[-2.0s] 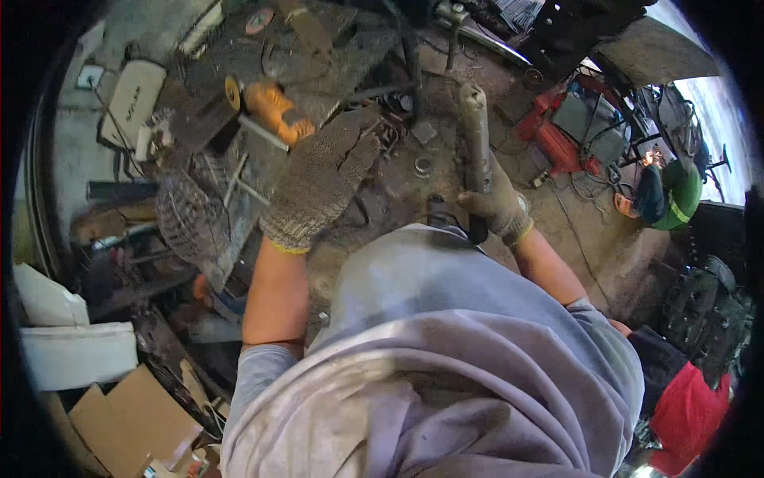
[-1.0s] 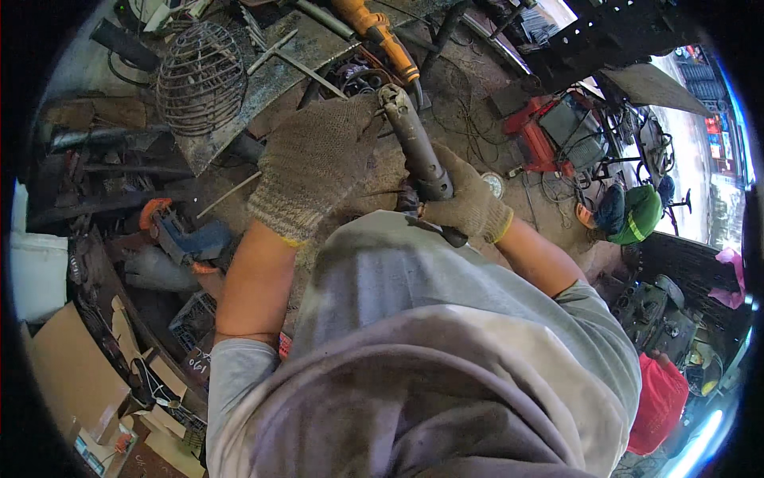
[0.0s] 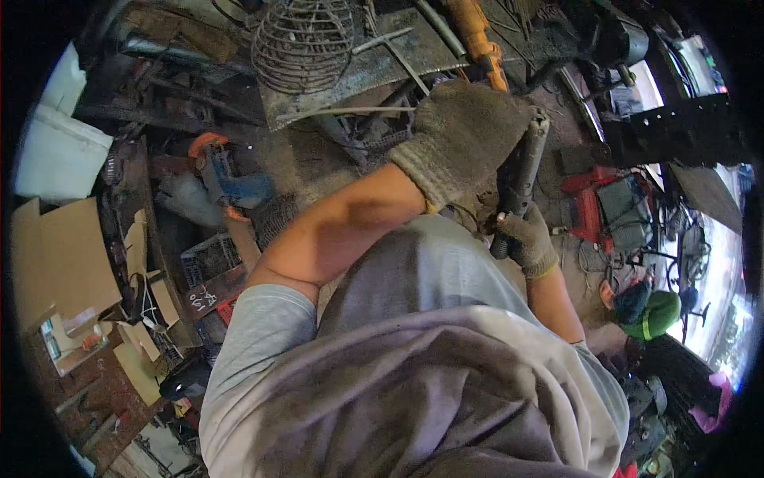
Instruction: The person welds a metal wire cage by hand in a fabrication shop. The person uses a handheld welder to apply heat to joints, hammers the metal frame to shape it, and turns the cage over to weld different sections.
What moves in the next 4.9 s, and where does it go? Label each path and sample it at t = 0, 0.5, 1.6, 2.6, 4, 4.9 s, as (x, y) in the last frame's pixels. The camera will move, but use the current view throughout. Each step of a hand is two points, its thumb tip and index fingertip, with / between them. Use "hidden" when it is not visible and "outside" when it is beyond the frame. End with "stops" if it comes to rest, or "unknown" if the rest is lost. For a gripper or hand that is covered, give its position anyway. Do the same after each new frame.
welding electrode holder: (523, 173) (575, 151) (521, 205) (506, 209) (506, 196) (517, 201)
thin welding rod: (400, 109) (546, 35) (518, 80) (480, 104) (469, 97) (479, 90)
metal wire cage: (302, 45) (302, 45) (273, 76) (267, 110) (268, 85) (290, 72)
left hand: (502, 136)/(505, 115) (251, 74)/(248, 74) (213, 94)/(233, 76) (208, 118)/(228, 108) (210, 104)/(232, 86) (230, 68)/(245, 60)
right hand: (497, 217)/(487, 201) (553, 167)/(535, 143) (501, 214)/(494, 193) (482, 225)/(476, 207) (481, 210)/(482, 196) (494, 214)/(490, 199)

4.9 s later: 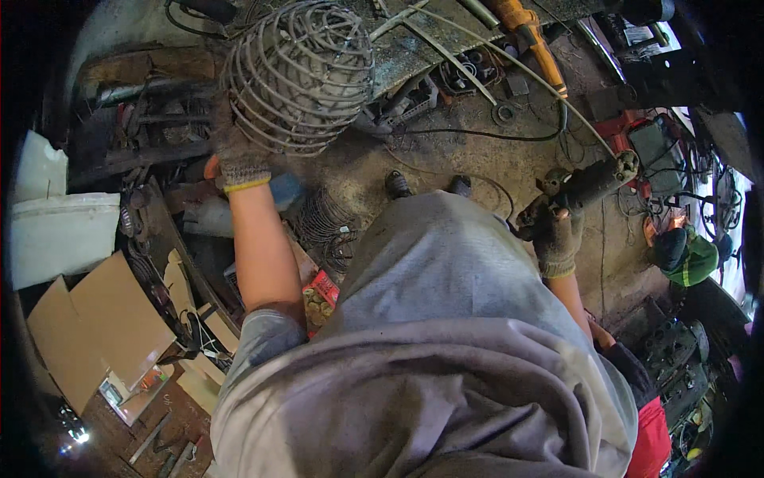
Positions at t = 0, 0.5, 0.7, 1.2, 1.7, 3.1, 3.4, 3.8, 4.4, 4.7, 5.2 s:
welding electrode holder: (583, 189) (578, 183) (579, 178) (562, 162) (600, 179) (598, 175) (596, 171) (595, 171) (590, 176) stops
thin welding rod: (525, 66) (524, 67) (521, 59) (507, 66) (539, 48) (553, 50) (554, 57) (551, 59) (546, 64) (545, 66) (539, 63)
metal wire cage: (298, 79) (302, 77) (296, 79) (283, 82) (287, 43) (288, 59) (287, 63) (289, 65) (280, 80) (280, 80) (264, 95)
left hand: (224, 94)/(239, 78) (230, 89)/(244, 82) (227, 93)/(238, 90) (234, 124)/(244, 99) (186, 52)/(205, 55) (170, 91)/(186, 78) (167, 97)/(178, 80) (175, 115)/(179, 86) (176, 138)/(165, 106) (164, 140)/(163, 112) (155, 139)/(156, 116)
right hand: (563, 209)/(552, 185) (561, 210)/(553, 179) (561, 203)/(548, 174) (542, 191)/(545, 165) (575, 199)/(567, 173) (582, 194)/(569, 171) (578, 190)/(569, 172) (574, 192)/(567, 169) (572, 197)/(563, 173) stops

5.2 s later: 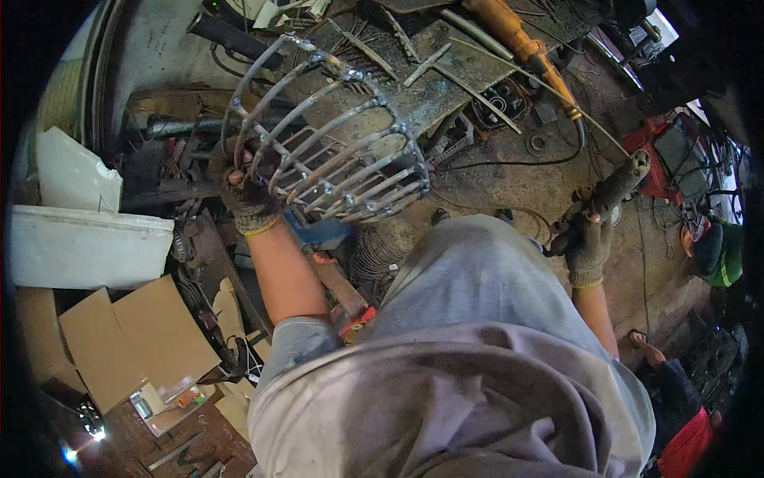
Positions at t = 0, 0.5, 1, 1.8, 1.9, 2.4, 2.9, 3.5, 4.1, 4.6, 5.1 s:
welding electrode holder: (609, 191) (610, 191) (609, 192) (668, 162) (668, 140) hidden (656, 24) hidden hidden hidden hidden
thin welding rod: (554, 91) (555, 91) (553, 92) (649, 59) (626, 24) hidden hidden hidden hidden hidden hidden
metal wire cage: (325, 134) (326, 135) (329, 132) (331, 129) (322, 137) (317, 151) (308, 190) (340, 191) (405, 183) (412, 175) (425, 173)
T-shaped metal chipping hammer: (463, 85) (463, 85) (463, 85) (463, 85) (463, 85) (463, 85) (463, 85) (463, 85) (453, 93) (438, 139) (448, 105)
left hand: (227, 164)/(228, 144) (233, 169)/(235, 142) (237, 158)/(238, 141) (260, 153)/(255, 142) (251, 160)/(251, 145) (252, 167)/(253, 153) (248, 221)/(247, 212) (304, 222)/(295, 221) (361, 214)/(350, 210) (371, 204)/(372, 199) (382, 208)/(377, 199)
right hand: (593, 213)/(588, 193) (593, 214)/(586, 194) (593, 214)/(587, 195) (636, 162)/(638, 156) (647, 142)/(644, 140) unknown

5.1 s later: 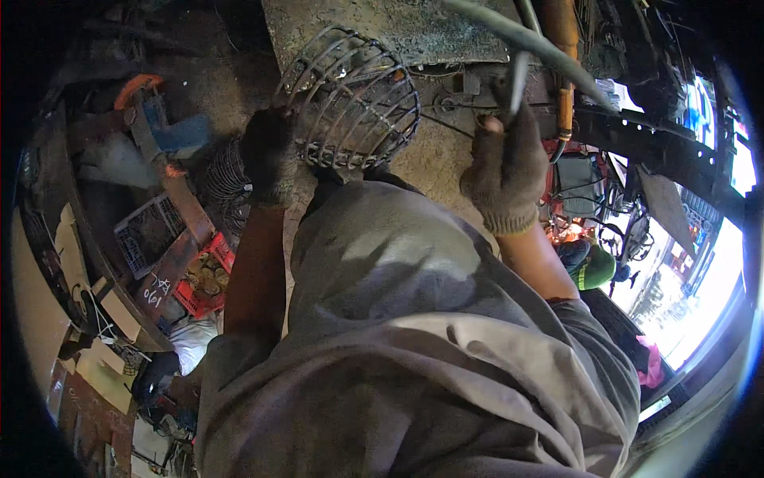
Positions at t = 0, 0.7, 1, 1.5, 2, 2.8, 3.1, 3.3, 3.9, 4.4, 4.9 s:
T-shaped metal chipping hammer: (519, 74) (525, 82) (478, 98) (477, 120) (462, 91) (491, 95) (486, 87) (486, 76) (467, 102) (519, 107) (442, 87)
left hand: (280, 125)/(275, 112) (284, 133)/(284, 118) (287, 131)/(283, 120) (291, 140)/(293, 111) (296, 131)/(293, 111) (302, 140)/(297, 114) (295, 135)/(295, 115) (290, 127)/(289, 108) (254, 132)/(260, 115) (262, 133)/(263, 115) (263, 131)/(264, 113)
right hand: (474, 120)/(486, 90) (484, 115)/(498, 85) (465, 124)/(482, 84) (455, 128)/(463, 91) (461, 121)/(469, 90) (461, 119)/(477, 95) (464, 118)/(474, 103) (479, 117)/(469, 107) (462, 137)/(455, 123) (471, 125)/(466, 109) (458, 122)/(457, 107)

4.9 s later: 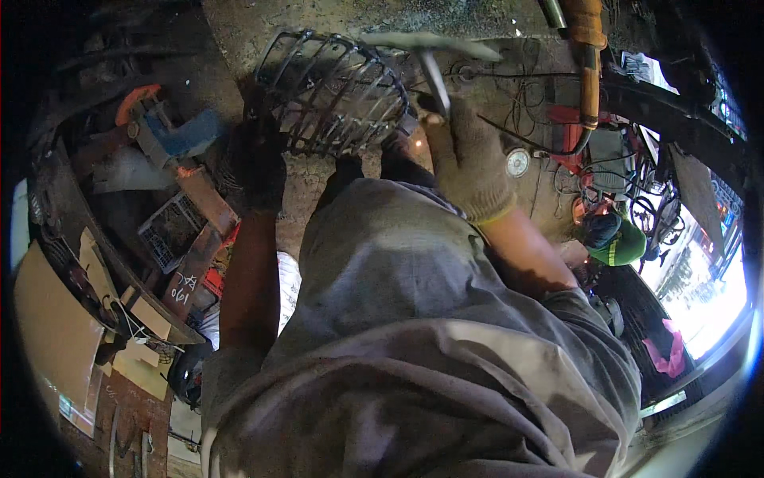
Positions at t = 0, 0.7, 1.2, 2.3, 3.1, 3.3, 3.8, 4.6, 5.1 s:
T-shaped metal chipping hammer: (433, 76) (458, 66) (446, 73) (426, 51) (484, 30) (477, 27) (392, 72) (322, 102) (467, 53)
left hand: (255, 139)/(254, 121) (266, 130)/(260, 110) (265, 138)/(257, 117) (273, 132)/(270, 121) (274, 133)/(276, 123) (275, 131)/(273, 118) (287, 135)/(278, 119) (288, 131)/(274, 113) (252, 144)/(262, 132)
right hand: (455, 119)/(455, 99) (466, 116)/(475, 77) (458, 123)/(466, 79) (450, 106)/(457, 62) (467, 86)/(470, 51) (479, 87)/(475, 60) (412, 123)/(419, 89) (367, 131)/(374, 102) (472, 101)/(466, 97)

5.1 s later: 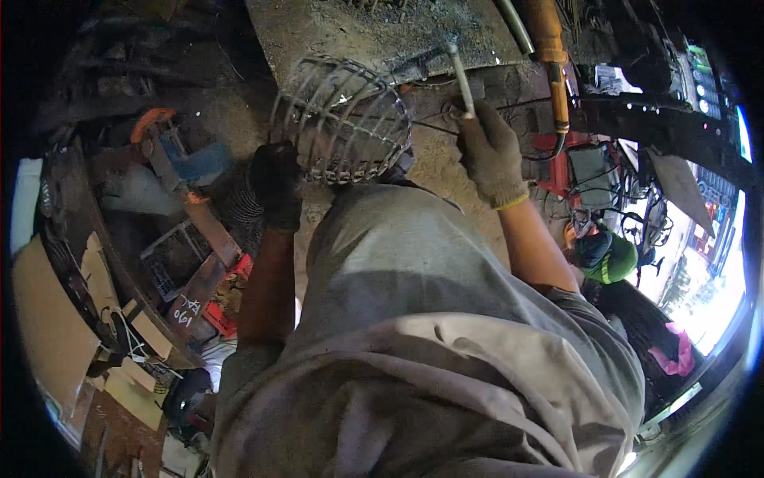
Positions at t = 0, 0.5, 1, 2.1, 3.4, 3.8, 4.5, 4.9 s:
metal wire cage: (341, 119) (322, 111) (325, 111) (308, 100) (306, 127) (308, 125) (286, 116) (313, 103)
T-shaped metal chipping hammer: (461, 78) (421, 121) (411, 108) (479, 42) (484, 58) stops
left hand: (276, 159)/(284, 149) (260, 149)/(264, 136) (269, 146)/(274, 136) (242, 131)/(198, 103) (191, 181)/(201, 129) (189, 174)/(217, 124) (250, 152)/(237, 137) (260, 148)/(252, 136)
right hand: (466, 116)/(461, 115) (439, 152)/(436, 133) (429, 147)/(430, 130) (486, 78)/(493, 59) (499, 95)/(509, 81) (533, 101)/(545, 87) (620, 89)/(627, 104) (624, 88)/(631, 98)

